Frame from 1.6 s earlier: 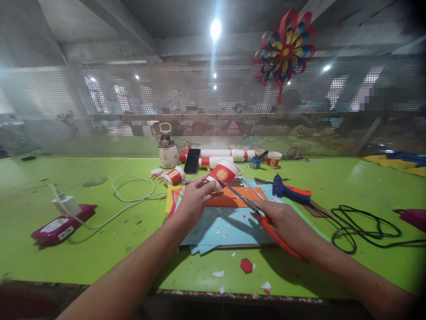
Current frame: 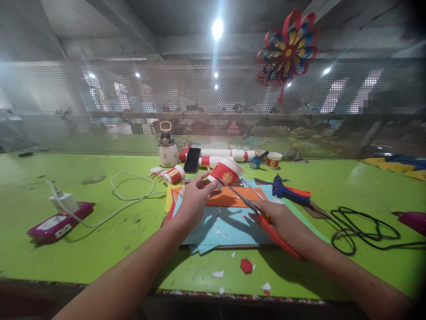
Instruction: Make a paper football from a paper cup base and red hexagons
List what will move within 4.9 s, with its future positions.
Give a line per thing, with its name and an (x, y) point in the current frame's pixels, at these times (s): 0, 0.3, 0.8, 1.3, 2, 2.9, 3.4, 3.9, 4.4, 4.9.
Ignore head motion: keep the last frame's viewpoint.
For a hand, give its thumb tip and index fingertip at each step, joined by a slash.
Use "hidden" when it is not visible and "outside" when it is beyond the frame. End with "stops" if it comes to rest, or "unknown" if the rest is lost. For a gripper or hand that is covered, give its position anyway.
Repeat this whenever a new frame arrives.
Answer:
left hand: (221, 180)/(215, 173) (220, 180)/(215, 171) (220, 181)/(216, 173) (221, 181)/(217, 177) (222, 182)/(215, 175) (221, 181)/(219, 179) stops
right hand: (252, 212)/(243, 208) (256, 214)/(245, 213) (253, 216)/(243, 213) (254, 216)/(250, 220) (257, 217)/(251, 220) (255, 217)/(246, 218) (254, 216)/(249, 219) (256, 216)/(248, 220) (254, 216)/(248, 220) (256, 217)/(254, 225)

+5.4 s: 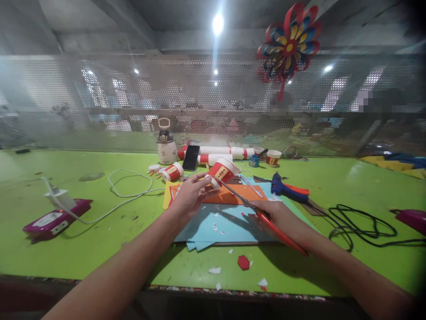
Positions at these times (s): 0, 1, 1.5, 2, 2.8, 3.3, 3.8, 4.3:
right hand: (250, 213)/(250, 220) (251, 212)/(247, 218) (249, 212)/(245, 215) (249, 213)/(251, 220) (251, 212)/(244, 215) (255, 214)/(247, 217) (260, 215)/(249, 219) (256, 214)/(252, 221)

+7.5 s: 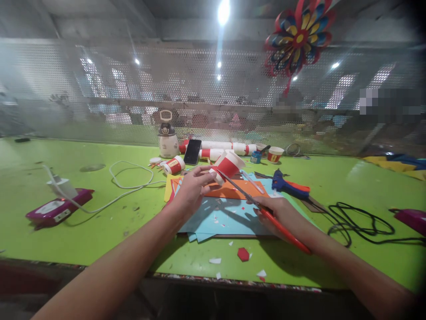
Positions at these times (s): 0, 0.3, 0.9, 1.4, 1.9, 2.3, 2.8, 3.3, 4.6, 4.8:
red-handled scissors: (262, 210) (261, 209) (260, 210) (260, 210) (260, 211) (259, 206) (255, 217) (256, 214) (255, 209) (265, 197)
red and white paper cup (base part): (225, 167) (224, 168) (219, 169) (220, 171) (216, 181) (199, 166) (198, 168) (202, 168) (210, 170) (203, 163)
red and white paper cup upper ring: hidden hidden hidden hidden (227, 183) (227, 183) (227, 183) (231, 161) (246, 154) (246, 154)
left hand: (218, 173)/(216, 169) (219, 174)/(215, 168) (220, 174)/(216, 169) (224, 178)/(218, 171) (221, 177)/(217, 173) (200, 159)/(198, 161) (201, 160)/(199, 162) (204, 162)/(201, 163) (209, 166)/(208, 163) (206, 161)/(203, 156)
right hand: (260, 210)/(253, 217) (259, 209)/(253, 215) (258, 210)/(246, 211) (256, 208)/(244, 208) (257, 208)/(247, 210) (250, 207)/(244, 203) (259, 215)/(249, 203) (237, 168)/(237, 165) (264, 217)/(252, 207) (271, 212)/(256, 199)

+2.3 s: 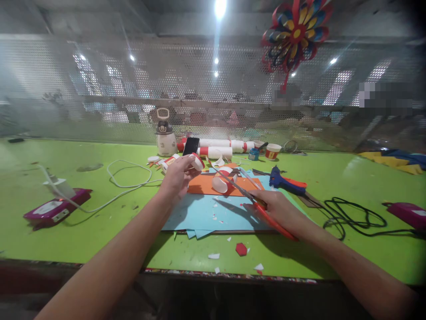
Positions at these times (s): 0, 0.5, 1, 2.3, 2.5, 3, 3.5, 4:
red-handled scissors: (256, 203) (252, 213) (253, 210) (252, 205) (262, 193) (250, 176) (255, 184) (253, 187)
red and white paper cup (base part): (197, 164) (196, 166) (200, 166) (208, 168) (201, 161) (210, 165) stops
red and white paper cup upper ring: (224, 181) (224, 181) (229, 158) (244, 151) stops
left hand: (197, 157)/(196, 159) (199, 158)/(197, 160) (202, 160)/(199, 161) (207, 164)/(206, 161) (204, 159)/(200, 154) (210, 162)/(210, 154) (202, 157)/(208, 155) (207, 160)/(209, 155)
right hand: (248, 203)/(242, 199) (256, 211)/(247, 200) (235, 165)/(235, 163) (261, 213)/(250, 203) (268, 208)/(254, 195) (246, 190)/(241, 182) (248, 195)/(244, 190) (245, 208)/(245, 189)

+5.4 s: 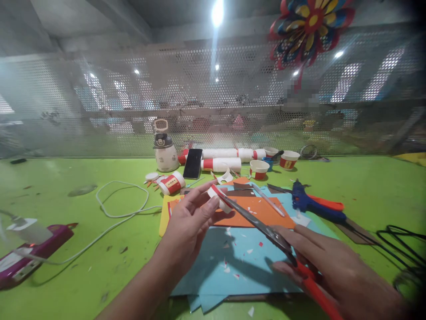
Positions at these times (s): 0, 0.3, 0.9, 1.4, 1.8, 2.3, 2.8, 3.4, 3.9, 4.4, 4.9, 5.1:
right hand: (280, 265)/(268, 238) (283, 263)/(269, 234) (290, 263)/(273, 238) (298, 257)/(276, 231) (303, 253)/(278, 231) (302, 259)/(276, 233) (303, 260)/(277, 244) (298, 263)/(272, 234) (298, 264)/(274, 244) (297, 262)/(273, 242) (295, 262)/(269, 239) (294, 264)/(269, 239)

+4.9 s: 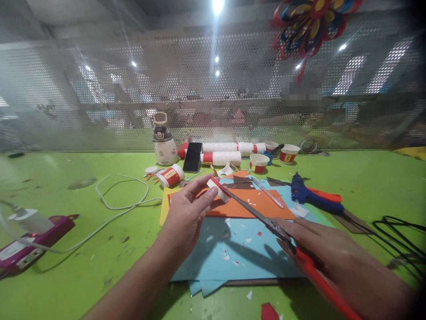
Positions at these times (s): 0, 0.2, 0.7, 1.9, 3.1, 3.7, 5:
left hand: (220, 187)/(217, 175) (223, 188)/(221, 178) (222, 188)/(221, 178) (225, 191)/(221, 177) (222, 188)/(224, 181) (223, 191)/(223, 180) (224, 190)/(221, 179)
right hand: (293, 249)/(268, 228) (292, 251)/(268, 228) (291, 257)/(272, 234) (287, 255)/(265, 233) (284, 250)/(264, 232) (285, 246)/(263, 232) (281, 250)/(258, 228)

